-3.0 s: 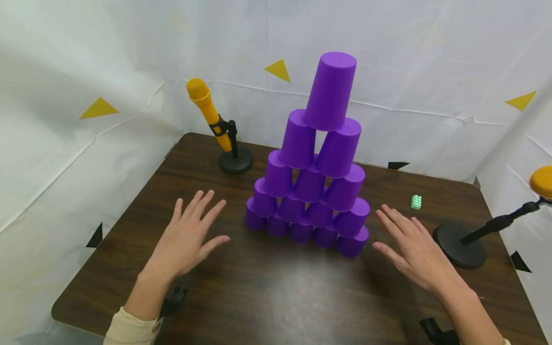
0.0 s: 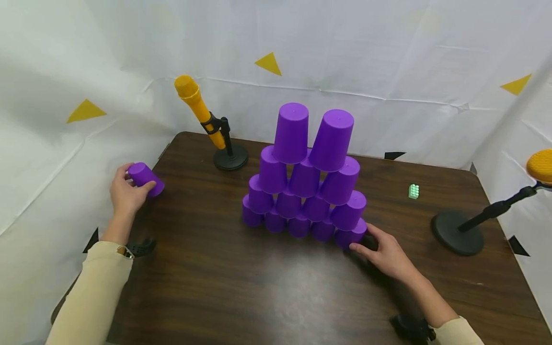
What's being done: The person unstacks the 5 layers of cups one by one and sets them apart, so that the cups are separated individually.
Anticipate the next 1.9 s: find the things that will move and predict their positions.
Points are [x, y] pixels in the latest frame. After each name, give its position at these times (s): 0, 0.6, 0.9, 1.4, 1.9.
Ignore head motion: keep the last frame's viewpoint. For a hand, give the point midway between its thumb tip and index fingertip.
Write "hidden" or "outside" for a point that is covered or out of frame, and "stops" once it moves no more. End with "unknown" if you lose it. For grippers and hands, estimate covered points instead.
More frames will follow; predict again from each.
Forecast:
purple plastic cup: [147, 179] [158, 175] [161, 174] [159, 174] [155, 170]
left hand: [152, 171] [162, 169] [165, 169] [160, 164] [218, 117]

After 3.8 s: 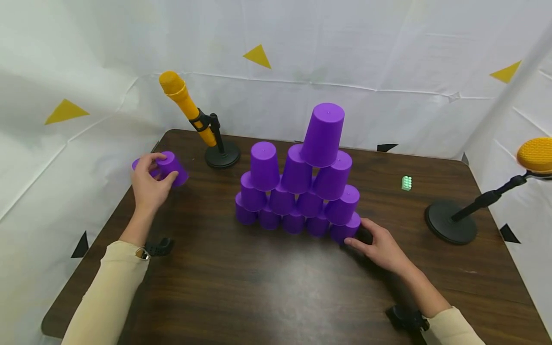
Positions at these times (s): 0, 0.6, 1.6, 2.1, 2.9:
purple plastic cup: [323, 135] [323, 135] [323, 135] [323, 135] [292, 128]
left hand: [178, 164] [176, 172] [189, 140] [306, 128] [296, 129]

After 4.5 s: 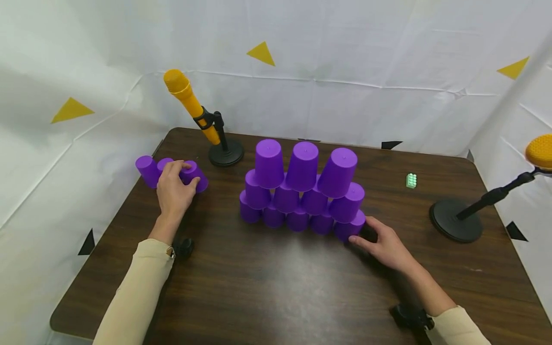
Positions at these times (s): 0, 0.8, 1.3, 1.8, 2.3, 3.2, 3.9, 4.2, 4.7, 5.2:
purple plastic cup: [269, 163] [269, 163] [269, 163] [269, 164] [266, 162] [213, 171] [217, 176] stops
left hand: [201, 172] [199, 161] [256, 152] [274, 159] [269, 157] [219, 166] [223, 173] [221, 172] [234, 153] [303, 159]

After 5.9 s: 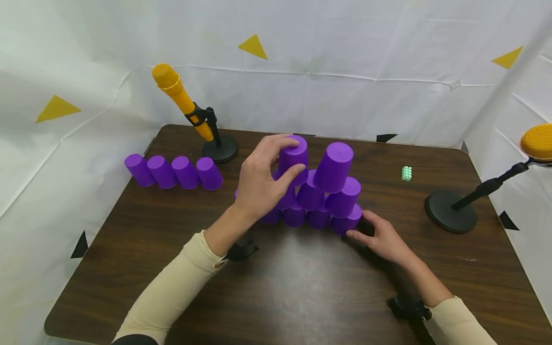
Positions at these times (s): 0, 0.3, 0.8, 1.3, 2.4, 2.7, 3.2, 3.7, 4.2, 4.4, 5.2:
purple plastic cup: [294, 159] [246, 156] [134, 171] [131, 190] [131, 189] stops
purple plastic cup: [334, 168] [334, 168] [334, 168] [334, 168] [334, 168] [334, 168] [334, 168] [334, 166] [257, 167] [195, 165] [156, 191]
left hand: [301, 156] [250, 151] [140, 162] [135, 181] [132, 177] [171, 151] [322, 158] [343, 164] [264, 164] [199, 160] [160, 185]

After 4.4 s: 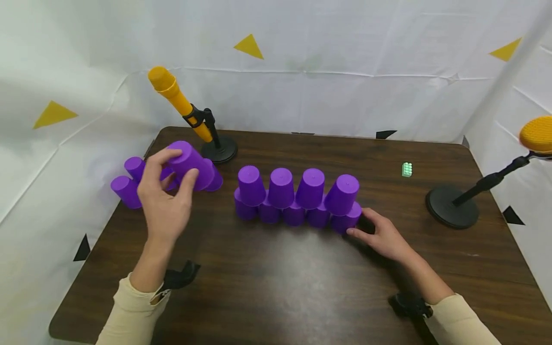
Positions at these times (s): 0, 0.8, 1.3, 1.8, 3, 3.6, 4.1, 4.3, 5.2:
purple plastic cup: [191, 166] [155, 192] [155, 192] [147, 190] stops
purple plastic cup: [251, 186] [251, 186] [251, 186] [251, 186] [253, 184] [187, 187] [178, 191] stops
left hand: [195, 161] [159, 187] [160, 186] [155, 180] [258, 183] [192, 181] [184, 186] stops

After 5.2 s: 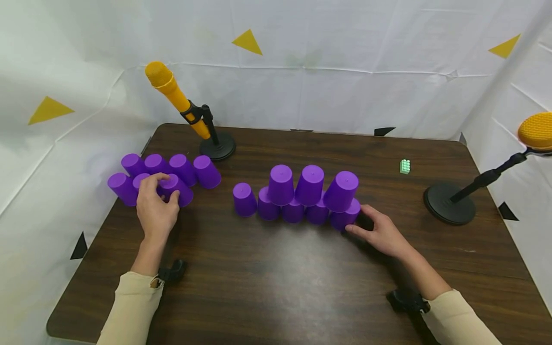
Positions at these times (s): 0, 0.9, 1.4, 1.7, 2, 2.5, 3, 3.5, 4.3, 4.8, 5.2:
purple plastic cup: [280, 185] [280, 185] [281, 184] [271, 185] [218, 173] [201, 189] stops
left hand: [180, 184] [278, 182] [288, 182] [276, 182] [226, 174] [207, 185] [208, 187] [207, 188] [257, 180] [314, 181] [316, 182]

